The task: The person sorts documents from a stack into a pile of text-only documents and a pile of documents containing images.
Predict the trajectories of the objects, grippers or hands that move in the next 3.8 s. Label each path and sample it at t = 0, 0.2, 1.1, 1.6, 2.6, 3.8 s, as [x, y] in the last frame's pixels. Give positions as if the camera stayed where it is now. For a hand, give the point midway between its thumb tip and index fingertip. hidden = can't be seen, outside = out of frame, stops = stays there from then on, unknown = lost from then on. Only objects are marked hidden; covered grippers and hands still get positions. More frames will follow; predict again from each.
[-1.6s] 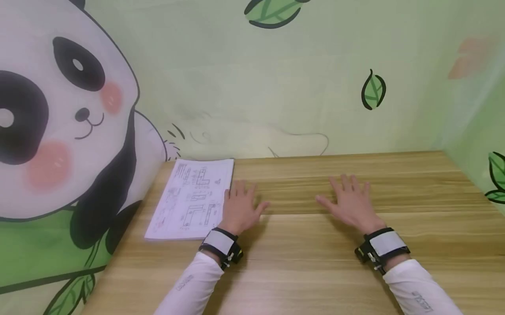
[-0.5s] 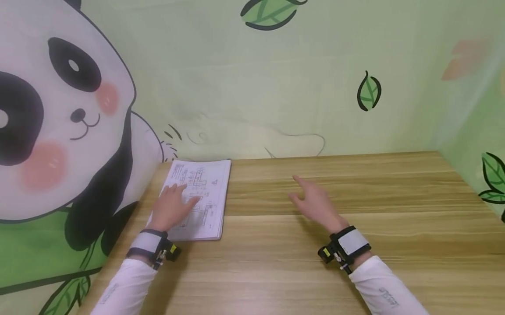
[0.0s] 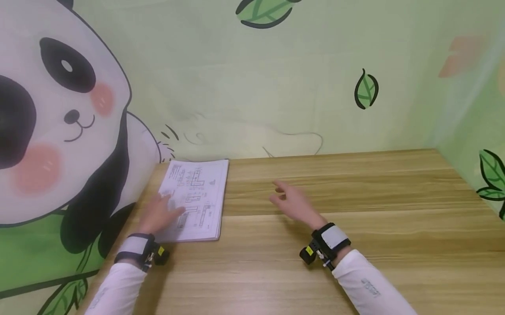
technical drawing document: [189, 199] [189, 199] [196, 196] [213, 193] [226, 179] [300, 164]
left hand: [181, 198] [180, 202] [185, 201] [198, 199] [195, 189] [266, 179]
right hand: [267, 186] [260, 186] [236, 197] [233, 194] [253, 190] [323, 173]

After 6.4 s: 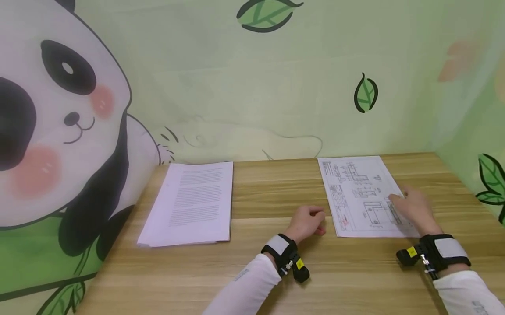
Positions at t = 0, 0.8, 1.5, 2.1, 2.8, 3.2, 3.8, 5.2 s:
text-only document: [191, 201] [191, 201] [191, 201] [191, 201] [193, 201] [197, 199] [211, 197] [265, 182]
left hand: [316, 207] [279, 191] [214, 193] [184, 199] [179, 205] [181, 206] [191, 205] [232, 186]

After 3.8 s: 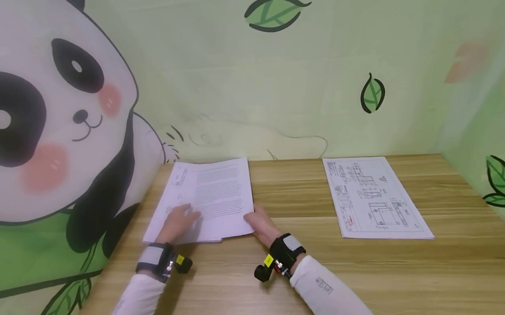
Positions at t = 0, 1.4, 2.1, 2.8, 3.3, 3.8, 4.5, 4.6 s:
text-only document: [216, 196] [270, 182] [282, 196] stops
left hand: [196, 203] [236, 185] [251, 196] [250, 196] [243, 195] [223, 189] [181, 196] [178, 198]
right hand: [240, 207] [294, 193] [306, 195] [305, 197] [308, 195] [302, 190] [265, 192] [260, 192]

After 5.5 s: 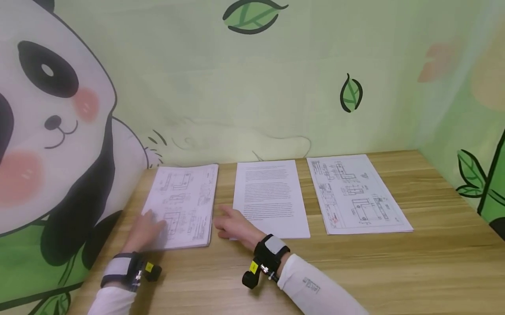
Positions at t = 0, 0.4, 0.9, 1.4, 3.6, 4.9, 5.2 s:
technical drawing document: [178, 204] [183, 203] [194, 198] [210, 179] [355, 190] stops
left hand: [162, 214] [166, 214] [174, 209] [180, 196] [319, 211] [280, 185] [246, 176]
right hand: [217, 210] [212, 209] [224, 206] [241, 193] [381, 194] [325, 176] [295, 178]

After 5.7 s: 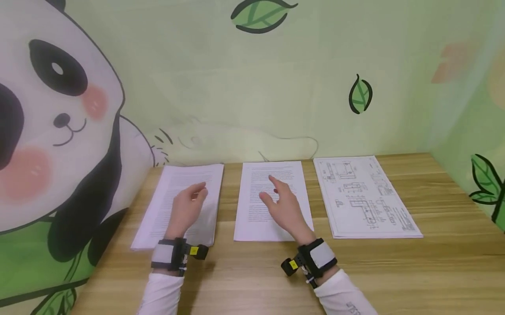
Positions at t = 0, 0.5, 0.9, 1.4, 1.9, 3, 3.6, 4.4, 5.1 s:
text-only document: [182, 204] [182, 204] [182, 204] [188, 202] [200, 199] [260, 171] [274, 196] stops
left hand: [208, 184] [175, 193] [166, 203] [172, 204] [178, 201] [221, 177] [239, 195] [240, 202] [218, 192]
right hand: [262, 182] [228, 201] [211, 213] [216, 209] [228, 209] [289, 182] [297, 200] [297, 204] [278, 187]

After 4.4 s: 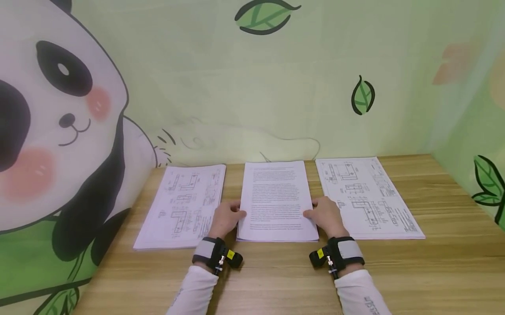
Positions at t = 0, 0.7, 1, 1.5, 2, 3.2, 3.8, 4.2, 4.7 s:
technical drawing document: [185, 204] [185, 204] [185, 204] [185, 204] [185, 205] [206, 195] [230, 179] [267, 173] [313, 179]
left hand: [242, 203] [220, 192] [195, 189] [173, 198] [172, 211] [178, 205] [201, 192] [234, 181] [277, 186]
right hand: [299, 205] [280, 188] [257, 187] [229, 197] [219, 206] [231, 204] [258, 190] [294, 180] [338, 186]

